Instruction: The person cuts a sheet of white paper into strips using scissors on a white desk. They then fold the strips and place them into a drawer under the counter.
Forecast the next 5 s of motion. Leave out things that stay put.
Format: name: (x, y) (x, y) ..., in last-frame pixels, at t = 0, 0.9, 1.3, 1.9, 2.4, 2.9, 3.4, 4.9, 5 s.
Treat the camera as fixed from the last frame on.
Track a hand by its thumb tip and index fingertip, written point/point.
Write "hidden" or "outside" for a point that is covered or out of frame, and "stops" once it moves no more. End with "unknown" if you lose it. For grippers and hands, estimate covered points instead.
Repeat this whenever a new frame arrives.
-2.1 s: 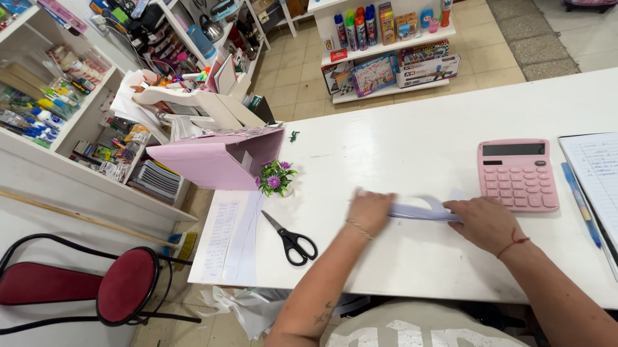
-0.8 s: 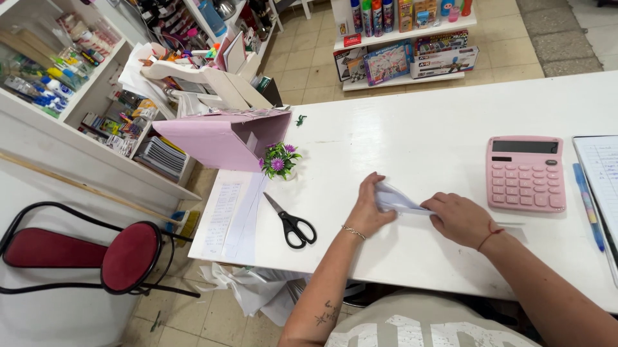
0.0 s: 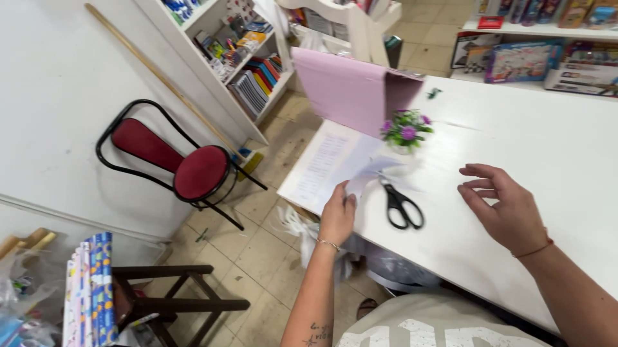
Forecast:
bunch of white paper strips: (365, 177) (336, 180) (339, 181) (340, 175) (350, 177) hidden hidden hidden hidden
left hand: (352, 196)/(349, 182) (318, 236)/(328, 193) (326, 236)/(337, 195) (329, 235)/(335, 183) (451, 334)/(481, 301) outside outside outside outside
right hand: (464, 192)/(468, 170) (354, 159)/(363, 142) (357, 159)/(361, 145) (346, 220)/(352, 198) (479, 331)/(480, 305) outside outside outside outside

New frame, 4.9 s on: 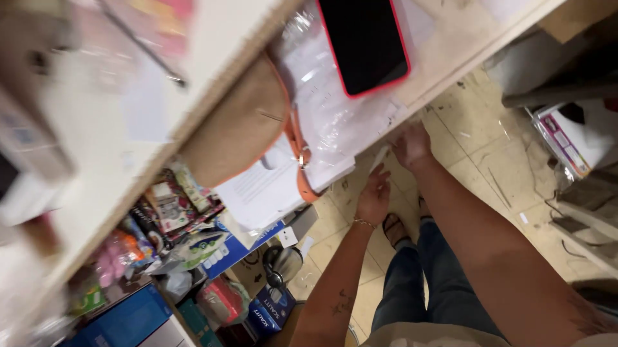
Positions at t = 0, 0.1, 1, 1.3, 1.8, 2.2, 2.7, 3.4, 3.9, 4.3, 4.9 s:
folded handwritten paper sheets: hidden hidden hidden hidden hidden hidden hidden (481, 116) (553, 193) (392, 294) outside
white lattice-front drawer: hidden hidden hidden hidden (446, 138) (444, 137) (442, 138) (426, 157) (422, 139) (422, 139) hidden
left hand: (386, 182)/(383, 163) (389, 181)/(386, 163) (396, 177)/(395, 165) (394, 173)/(392, 160) (405, 188)/(401, 173) (410, 177)/(394, 158) (415, 179)/(394, 158) (417, 180)/(391, 161) (428, 205)/(402, 180) (340, 319)/(338, 298) outside
right hand: (403, 130)/(402, 125) (387, 136)/(392, 121) (424, 103)/(403, 99) (429, 104)/(406, 100) (440, 148)/(440, 155) (445, 126)/(457, 104) (442, 112)/(447, 108) (512, 98)/(523, 88) outside (422, 260)/(417, 239) outside

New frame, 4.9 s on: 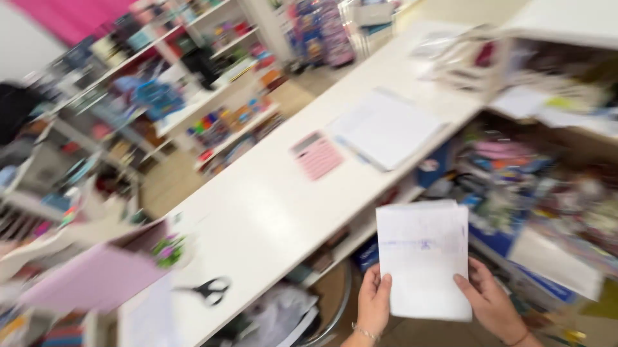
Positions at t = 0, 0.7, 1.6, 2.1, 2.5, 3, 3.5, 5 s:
folded handwritten paper sheets: (424, 260) (297, 210) (296, 214) (299, 215) (299, 216) (296, 209) (271, 215) outside
left hand: (389, 276)/(388, 267) (285, 241)/(278, 235) (282, 237)/(270, 228) (289, 240)/(284, 228) (286, 249)/(292, 225) (285, 235)/(278, 225) (268, 250)/(264, 236) outside
right hand: (462, 276)/(463, 257) (328, 211)/(324, 197) (323, 210)/(323, 201) (323, 210)/(323, 201) (323, 210)/(324, 200) (322, 207)/(323, 197) (306, 214)/(307, 200) outside

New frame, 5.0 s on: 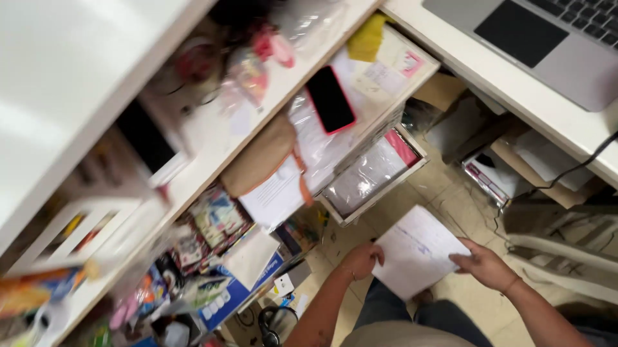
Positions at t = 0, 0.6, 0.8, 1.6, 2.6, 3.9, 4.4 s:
folded handwritten paper sheets: (418, 252) (438, 178) (435, 165) (408, 160) (393, 170) hidden hidden
left hand: (370, 257)/(382, 261) (391, 175)/(396, 158) (390, 173)/(394, 165) (379, 184)/(377, 185) (381, 178)/(381, 179) (366, 182)/(367, 187) (365, 149)/(357, 136)
right hand: (452, 256)/(456, 237) (461, 197)/(465, 189) (459, 183)/(464, 177) (432, 168)/(432, 161) (397, 171)/(394, 162) (381, 146)/(377, 152) (364, 95)/(358, 83)

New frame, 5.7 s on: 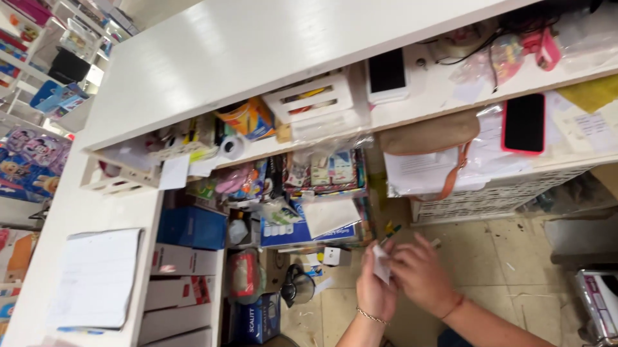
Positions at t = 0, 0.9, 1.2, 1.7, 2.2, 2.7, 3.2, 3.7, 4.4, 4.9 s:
small white paper scrap: (380, 263) (327, 297) hidden hidden hidden hidden hidden hidden hidden hidden
printed white paper sheets: (420, 172) (420, 172) (420, 172) (420, 172) (420, 172) (407, 178) (410, 177) (404, 181) (401, 173) (404, 178)
left hand: (374, 251)/(379, 243) (326, 275)/(326, 256) (337, 246)/(349, 246) (399, 208)/(399, 206) (388, 157)/(393, 167) (391, 158)/(398, 162) (398, 196)/(390, 201) (391, 180)/(395, 185) (378, 164)/(395, 176) (396, 183)/(391, 188)
right hand: (392, 272)/(384, 261) (381, 319)/(371, 311) (423, 286)/(412, 277) (448, 190)/(442, 181) (427, 184)/(420, 167) (414, 179)/(414, 169) (428, 168)/(415, 160) (415, 182)/(418, 181) (411, 176)/(422, 177) (407, 204)/(406, 179)

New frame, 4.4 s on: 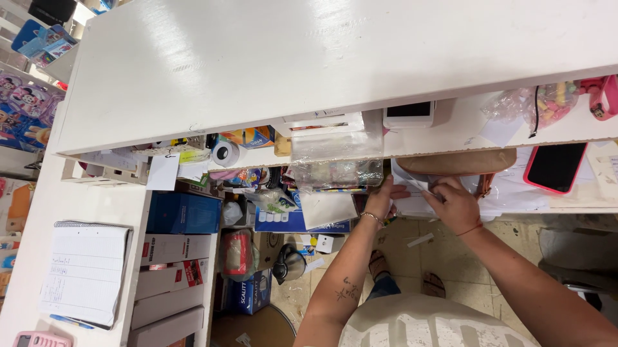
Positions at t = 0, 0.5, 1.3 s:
left hand: (390, 176)/(405, 189) (404, 190)/(398, 192) (300, 224)/(295, 218)
right hand: (423, 192)/(434, 194) (414, 218)/(417, 191) outside

